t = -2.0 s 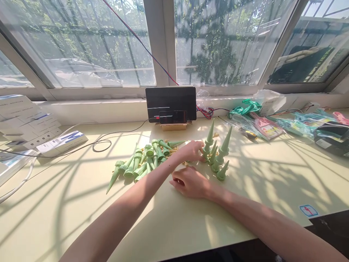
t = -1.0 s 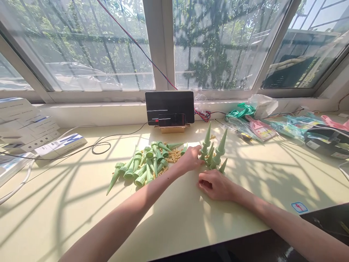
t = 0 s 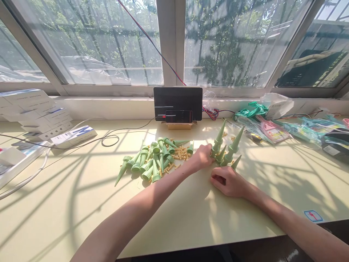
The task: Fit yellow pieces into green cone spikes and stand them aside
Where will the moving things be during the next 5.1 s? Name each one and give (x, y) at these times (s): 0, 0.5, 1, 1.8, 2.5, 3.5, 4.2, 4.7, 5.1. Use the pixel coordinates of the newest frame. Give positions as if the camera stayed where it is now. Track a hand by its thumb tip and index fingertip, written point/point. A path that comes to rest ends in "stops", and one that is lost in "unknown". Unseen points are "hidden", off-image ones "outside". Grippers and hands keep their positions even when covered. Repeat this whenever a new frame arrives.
green cone spike: hidden hidden hidden hidden hidden hidden (173, 159) (175, 156) (179, 153)
green cone spike: (190, 148) (190, 148) (190, 148) (194, 155) (194, 156) (195, 155) (193, 156) (193, 156) (193, 153)
left hand: (213, 160)/(213, 155) (210, 158)/(211, 153) (205, 185)/(209, 189) (179, 168)/(180, 172) (169, 164)/(170, 158) (170, 166)/(171, 165) (171, 166)/(173, 160) (173, 162)/(174, 153) (179, 159)/(177, 151)

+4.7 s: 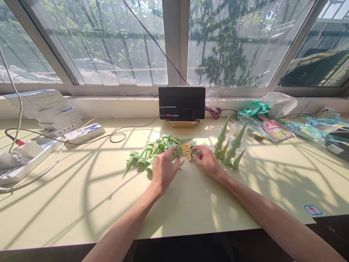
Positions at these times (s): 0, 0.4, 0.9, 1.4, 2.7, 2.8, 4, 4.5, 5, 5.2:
green cone spike: (178, 151) (182, 149) (183, 152) (182, 161) (131, 185) (133, 185) (131, 186) (131, 182) stops
green cone spike: hidden hidden hidden hidden hidden hidden (133, 174) (140, 173) stops
green cone spike: (195, 152) (195, 149) (195, 149) (195, 149) (187, 157) (187, 157) (193, 147) stops
left hand: (177, 157)/(177, 149) (182, 154)/(180, 147) (187, 156)/(183, 146) (186, 155)/(182, 150) (134, 180)/(133, 185) (136, 180)/(136, 181) (137, 181)/(137, 178) (141, 178)/(140, 177) (141, 178)/(134, 169) (126, 180)/(118, 180)
right hand: (194, 154)/(191, 153) (195, 151)/(192, 151) (196, 148)/(193, 147) (194, 151)/(191, 148) (188, 151)/(187, 154) (186, 152)/(187, 155) (141, 182)/(133, 171) (146, 180)/(136, 173) (147, 181)/(139, 167) (152, 173)/(149, 163)

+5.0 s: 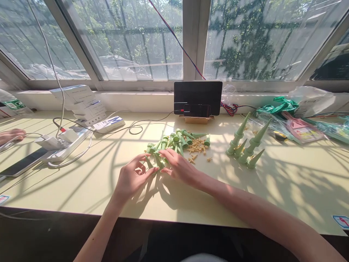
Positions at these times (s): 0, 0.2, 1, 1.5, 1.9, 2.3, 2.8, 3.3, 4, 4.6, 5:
green cone spike: hidden hidden (166, 151) (153, 131) (146, 141) (155, 154) (157, 159) stops
green cone spike: (175, 159) (175, 159) (175, 159) (175, 159) (175, 159) (175, 159) (175, 159) (175, 159) (175, 156) (177, 156) (183, 151)
left hand: (158, 166)/(151, 158) (146, 166)/(138, 166) (138, 154)/(137, 157) (162, 137)/(155, 132) (151, 147)/(148, 145) (158, 157)/(155, 155) (149, 155)/(148, 152) (197, 172)/(187, 181) (195, 176)/(183, 187) (194, 173)/(185, 184) (183, 161)/(181, 170)
right hand: (162, 170)/(155, 156) (167, 163)/(164, 153) (170, 155)/(168, 159) (163, 144)/(156, 146) (176, 155)/(172, 156) (177, 158)/(174, 162) (177, 159)/(175, 163) (183, 155)/(182, 159) (181, 165)/(174, 162) (182, 161)/(177, 159) (187, 158)/(183, 157)

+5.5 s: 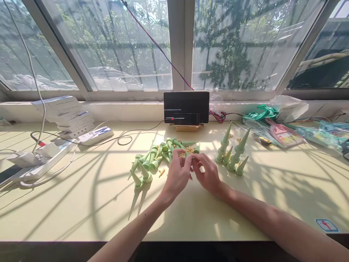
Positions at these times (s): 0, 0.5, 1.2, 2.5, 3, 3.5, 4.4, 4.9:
green cone spike: (185, 154) (194, 151) (192, 148) (195, 140) (189, 136) (180, 136) (184, 138) (189, 141)
small yellow piece: hidden hidden hidden hidden hidden hidden (187, 165) (195, 159)
left hand: (193, 154)/(187, 153) (194, 156)/(187, 153) (195, 157)/(193, 158) (194, 160)/(195, 162) (188, 154)/(188, 158) (173, 149)/(178, 151) (181, 150)/(184, 158) (184, 151)/(186, 157)
right hand: (194, 161)/(190, 159) (192, 160)/(191, 157) (192, 161)/(190, 161) (192, 165)/(190, 166) (193, 163)/(192, 159) (193, 163)/(187, 160) (190, 167)/(188, 169) (200, 160)/(195, 159)

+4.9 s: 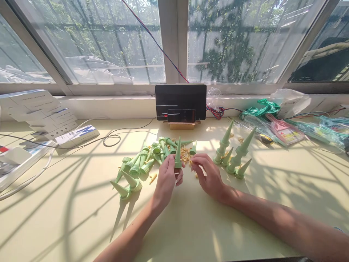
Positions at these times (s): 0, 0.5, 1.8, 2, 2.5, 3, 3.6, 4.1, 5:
green cone spike: (178, 155) (183, 156) (184, 155) (184, 155) (184, 155) (184, 158) (185, 155) (184, 156) (186, 159)
left hand: (177, 154)/(181, 161) (187, 158)/(189, 163) (191, 162)/(192, 159) (192, 163)/(192, 158) (190, 165)/(189, 158) (188, 166)/(185, 154) (189, 163)/(187, 156) (187, 164)/(186, 156) (188, 167)/(190, 154)
right hand: (196, 164)/(190, 163) (197, 163)/(188, 160) (193, 163)/(193, 164) (192, 163)/(191, 161) (193, 163)/(189, 160) (192, 166)/(190, 162) (192, 163)/(190, 160) (191, 162)/(192, 170) (191, 165)/(197, 175)

